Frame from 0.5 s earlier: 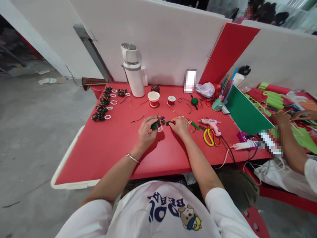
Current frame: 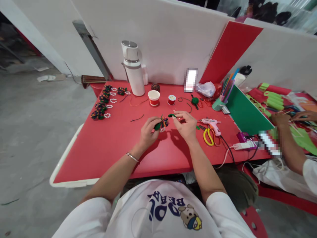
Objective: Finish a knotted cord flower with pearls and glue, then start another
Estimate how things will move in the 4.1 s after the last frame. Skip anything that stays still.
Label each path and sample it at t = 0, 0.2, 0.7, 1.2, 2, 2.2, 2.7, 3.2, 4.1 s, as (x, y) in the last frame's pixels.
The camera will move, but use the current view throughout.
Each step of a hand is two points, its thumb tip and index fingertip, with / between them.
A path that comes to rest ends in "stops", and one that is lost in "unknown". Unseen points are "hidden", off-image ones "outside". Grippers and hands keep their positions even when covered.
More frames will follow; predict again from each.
small green knotted leaf: (171, 115) (170, 116) (166, 118) (166, 119) (167, 118) (167, 118) (166, 119) (167, 119) (167, 121)
right hand: (174, 116)/(174, 118) (173, 117)/(172, 118) (169, 120)/(168, 121) (169, 121)/(167, 122) (172, 118)/(164, 112) (172, 119)/(163, 113) (168, 123)/(166, 110) (169, 120)/(165, 117) (168, 122)/(166, 120)

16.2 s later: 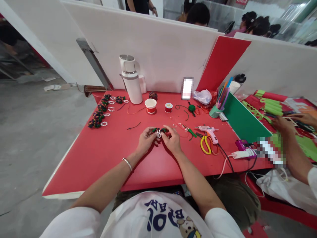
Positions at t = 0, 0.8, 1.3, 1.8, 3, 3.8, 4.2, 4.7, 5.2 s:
pink hot glue gun: (209, 130) (209, 130) (209, 130) (209, 130) (209, 130) (209, 130) (209, 131) (204, 126) (173, 127)
right hand: (163, 132)/(162, 126) (163, 133)/(163, 126) (163, 133)/(162, 126) (166, 132)/(163, 126) (164, 134)/(161, 127) (193, 133)/(191, 127) (211, 137)/(211, 135) (202, 137)/(204, 134) (173, 134)/(180, 131)

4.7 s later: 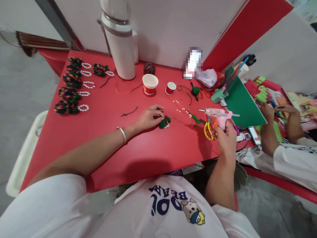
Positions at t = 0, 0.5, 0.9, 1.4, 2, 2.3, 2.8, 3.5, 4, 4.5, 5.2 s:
pink hot glue gun: (219, 116) (184, 116) (181, 115) (183, 114) stops
right hand: (214, 127)/(215, 123) (182, 122)/(188, 119) (181, 121)/(186, 118) (182, 121)/(188, 117) (184, 121)/(188, 116) (186, 122)/(189, 116) stops

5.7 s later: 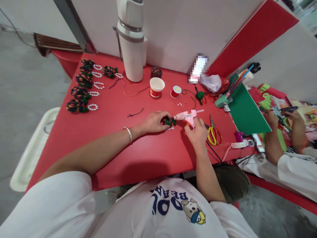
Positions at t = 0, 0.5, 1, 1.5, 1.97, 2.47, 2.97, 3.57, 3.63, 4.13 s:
pink hot glue gun: (187, 117) (188, 120) (186, 124) (182, 129) (182, 129) (178, 129) (174, 133) (172, 133) (172, 133) (173, 136)
left hand: (168, 126)/(171, 119) (168, 125)/(171, 117) (170, 128)/(172, 114) stops
right hand: (188, 124)/(192, 119) (186, 126)/(192, 121) (186, 129)/(189, 126) (183, 133)/(185, 128) (184, 133)/(185, 126) (183, 135)/(182, 127) (180, 137)/(177, 128) (181, 136)/(177, 130) stops

